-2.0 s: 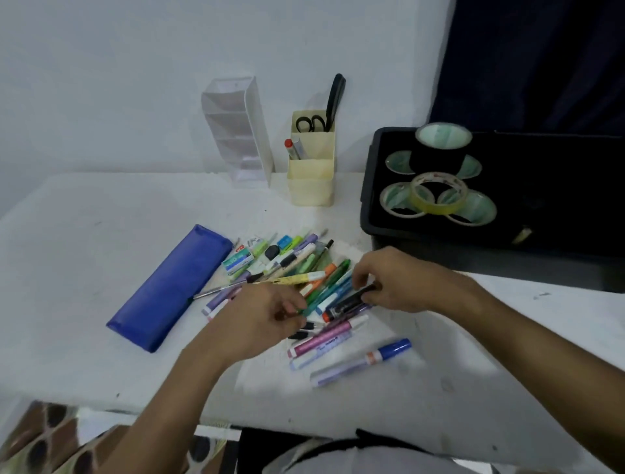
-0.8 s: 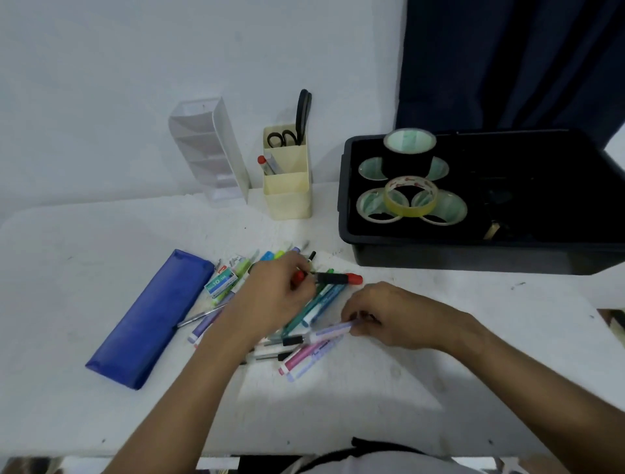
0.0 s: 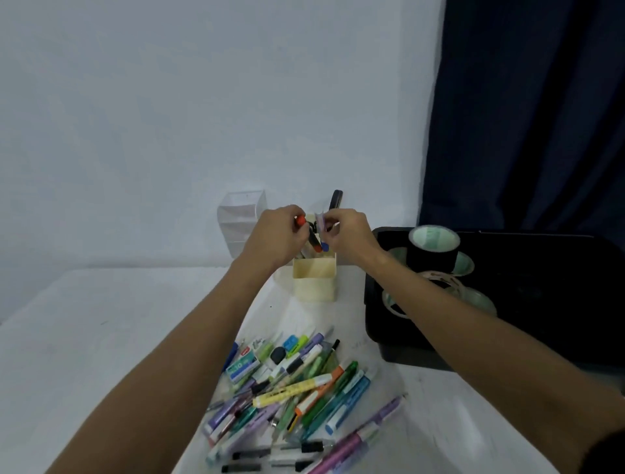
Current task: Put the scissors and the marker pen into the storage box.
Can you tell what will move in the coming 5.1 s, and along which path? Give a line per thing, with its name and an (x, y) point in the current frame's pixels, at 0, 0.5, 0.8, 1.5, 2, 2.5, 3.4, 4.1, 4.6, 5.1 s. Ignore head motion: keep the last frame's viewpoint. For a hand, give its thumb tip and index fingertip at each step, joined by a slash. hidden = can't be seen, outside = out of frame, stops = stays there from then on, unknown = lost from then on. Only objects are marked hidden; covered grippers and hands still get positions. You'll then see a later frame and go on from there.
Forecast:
white marker with blue cap: (322, 233) (320, 242) (322, 241) (322, 247) stops
clear pen with black cap: (231, 401) (231, 401) (231, 401) (231, 401) (231, 401) (231, 390) (223, 321) (288, 245) (290, 262) (290, 273)
clear pen with black cap: hidden hidden hidden hidden hidden (297, 359) (281, 329) (312, 246) (299, 263) (295, 274)
left hand: (305, 222)/(304, 219) (309, 237)/(310, 234) (312, 233)/(312, 227) (280, 256)/(284, 247) (225, 367)/(234, 356) (220, 403)/(225, 394) (227, 313)/(214, 310) (290, 234)/(286, 233) (294, 261)/(291, 265) (280, 272)/(283, 261)
right hand: (321, 227)/(322, 235) (320, 242)/(316, 241) (325, 242)/(317, 238) (311, 257)/(312, 252) (285, 370)/(279, 353) (285, 375)/(283, 364) (275, 334)/(259, 327) (309, 237)/(308, 228) (301, 264)/(297, 253) (300, 275)/(298, 256)

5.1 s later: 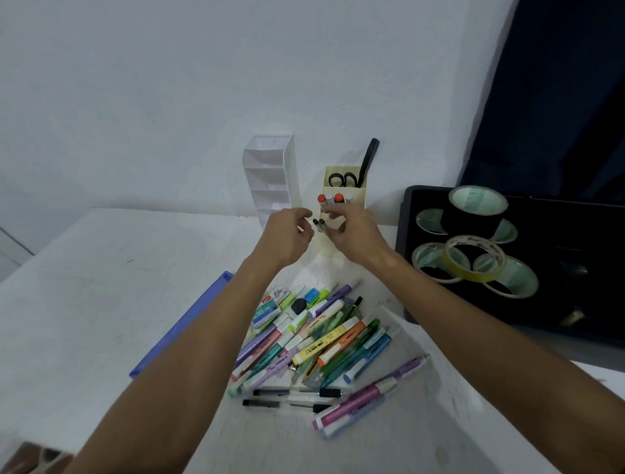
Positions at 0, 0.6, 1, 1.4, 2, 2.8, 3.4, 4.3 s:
clear pen with black cap: (287, 405) (287, 405) (293, 405) (288, 345) (279, 243) (319, 208) (327, 208) (325, 224)
clear pen with black cap: (297, 393) (297, 393) (309, 400) (297, 383) (348, 241) (397, 181) (358, 206) (335, 226)
left hand: (307, 224)/(309, 212) (265, 407)/(272, 404) (298, 407)/(300, 400) (281, 379)/(284, 361) (275, 250)/(281, 242) (318, 194)/(316, 195) (327, 200)/(327, 197) (316, 232)/(318, 212)
right hand: (327, 228)/(326, 208) (301, 389)/(299, 392) (324, 382)/(319, 368) (325, 370)/(336, 365) (359, 219)/(353, 216) (385, 209)/(378, 201) (350, 209)/(350, 211) (339, 238)/(344, 224)

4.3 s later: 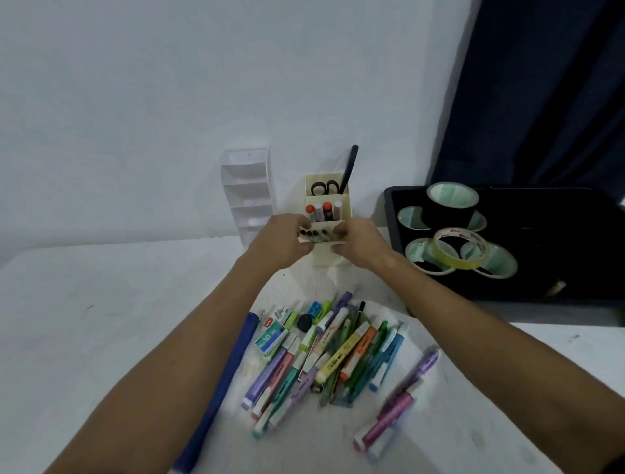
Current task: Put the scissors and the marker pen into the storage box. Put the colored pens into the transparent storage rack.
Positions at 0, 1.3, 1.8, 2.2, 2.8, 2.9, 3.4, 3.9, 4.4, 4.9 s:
blue mesh pencil case: (219, 391) (219, 391) (183, 343) (227, 317) (206, 325) stops
green and blue staple box: (270, 337) (270, 337) (270, 337) (270, 337) (268, 333) (269, 333) (257, 332) (254, 334) (251, 335) (249, 337)
light green highlighter: (285, 329) (285, 329) (285, 329) (285, 329) (285, 329) (285, 329) (285, 329) (287, 331) (277, 313) (219, 171)
purple highlighter: (335, 310) hidden hidden hidden hidden hidden hidden (333, 318) (321, 320) (264, 163)
left hand: (313, 244)/(309, 223) (206, 339)/(192, 319) (172, 299)/(180, 295) (210, 290)/(213, 288) (282, 339)/(276, 321) (279, 336)/(273, 320) (270, 329)/(264, 316) (275, 339)/(274, 344) (266, 299)/(272, 300) (212, 176)/(212, 163)
right hand: (334, 247)/(334, 232) (258, 308)/(253, 295) (246, 287)/(255, 264) (291, 286)/(283, 278) (281, 320)/(265, 309) (283, 320)/(270, 308) (311, 309)/(297, 299) (342, 312)/(329, 308) (314, 329)/(306, 317) (265, 160)/(266, 157)

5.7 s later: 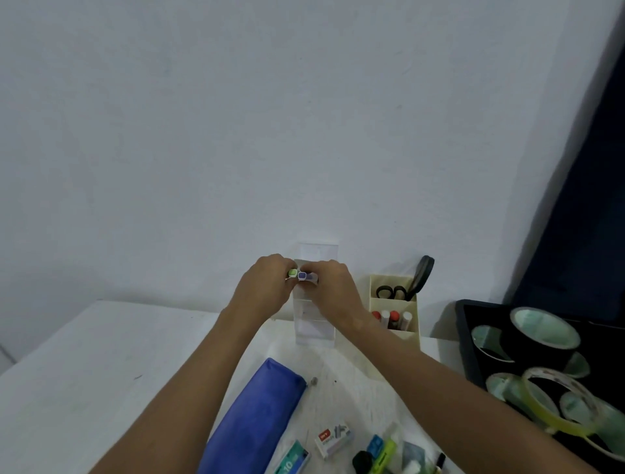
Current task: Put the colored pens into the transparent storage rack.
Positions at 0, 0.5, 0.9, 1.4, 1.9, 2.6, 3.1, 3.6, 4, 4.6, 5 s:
purple highlighter: outside outside outside outside outside outside (268, 292) (307, 265) (311, 273) stops
coral pink highlighter: outside outside outside outside outside outside (337, 285) (334, 270) (326, 277) (320, 278) (321, 278)
left hand: (298, 273)/(290, 280) (299, 275)/(297, 277) (299, 276)/(300, 272) (296, 343)/(299, 314) outside outside (255, 293)/(268, 279) (304, 258)/(299, 259) (318, 277)/(311, 275) (321, 282)/(313, 269) (312, 285)/(317, 269)
right hand: (299, 277)/(297, 277) (305, 275)/(300, 275) (306, 276)/(297, 272) (315, 338)/(305, 317) outside outside (343, 279)/(338, 268) (335, 272)/(333, 270) (328, 275)/(313, 270) (325, 280)/(310, 264) (327, 282)/(312, 265)

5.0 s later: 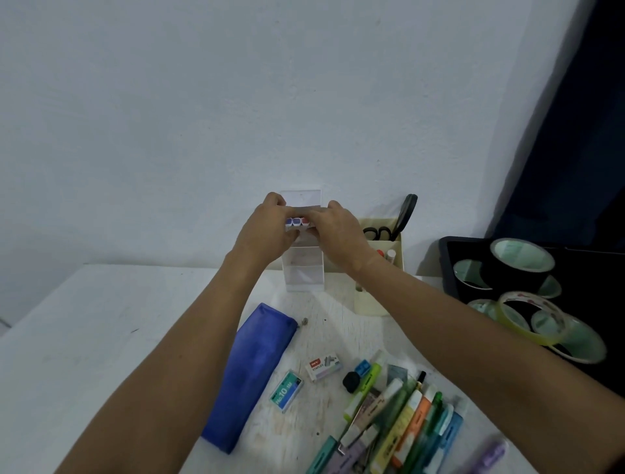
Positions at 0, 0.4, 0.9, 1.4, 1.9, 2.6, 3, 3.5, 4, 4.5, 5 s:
lilac highlighter: (352, 453) (352, 453) (351, 460) (315, 420) (268, 249) (279, 245) (282, 247) stops
beige highlighter: (372, 412) (372, 412) (369, 410) (366, 377) (333, 247) (299, 245) (293, 248) stops
teal highlighter: (322, 455) (322, 455) (322, 455) (322, 455) (322, 455) (322, 455) (322, 455) (322, 455) (322, 455) (322, 455) outside
left hand: (296, 230)/(300, 214) (293, 331)/(290, 311) outside/(335, 461) (312, 418)/(307, 415) (263, 247)/(270, 244) (280, 246)/(279, 247) (284, 245)/(287, 240) (286, 245)/(288, 241) (285, 253)/(285, 238) (311, 324)/(312, 305) (327, 453)/(326, 424)
right hand: (311, 226)/(295, 210) (322, 323)/(312, 312) (386, 406)/(368, 386) (379, 374)/(371, 367) (326, 248)/(330, 246) (296, 246)/(296, 247) (291, 248)/(286, 241) (299, 249)/(292, 243) (299, 252)/(292, 241) (337, 318)/(325, 303) (398, 438)/(377, 418)

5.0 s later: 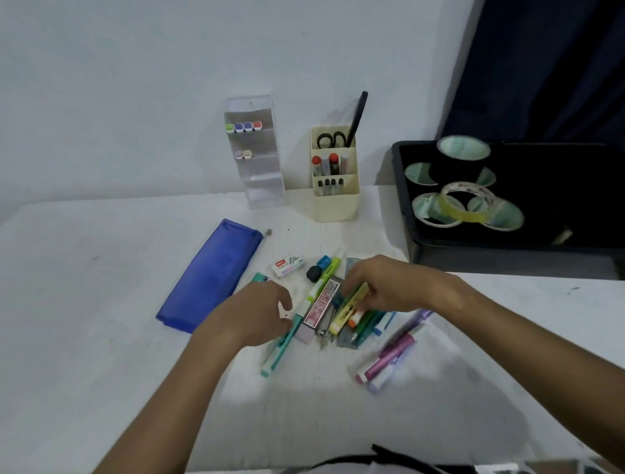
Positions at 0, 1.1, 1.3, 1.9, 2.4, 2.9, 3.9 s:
teal highlighter: (282, 345) (249, 179) (250, 178) (235, 155) (234, 140) (252, 150) (256, 151)
yellow highlighter: (350, 308) (301, 213) (286, 214) (285, 158) (269, 134) (267, 151) (265, 153)
left hand: (294, 323)/(292, 305) (248, 168)/(256, 171) (247, 170)/(245, 167) (235, 153)/(231, 140) (236, 140)/(229, 126) (253, 151)/(255, 145) (258, 167)/(258, 155)
right hand: (354, 305)/(337, 295) (276, 172)/(269, 176) (270, 185)/(274, 176) (287, 142)/(283, 130) (270, 133)/(271, 118) (263, 147)/(257, 140) (271, 167)/(264, 157)

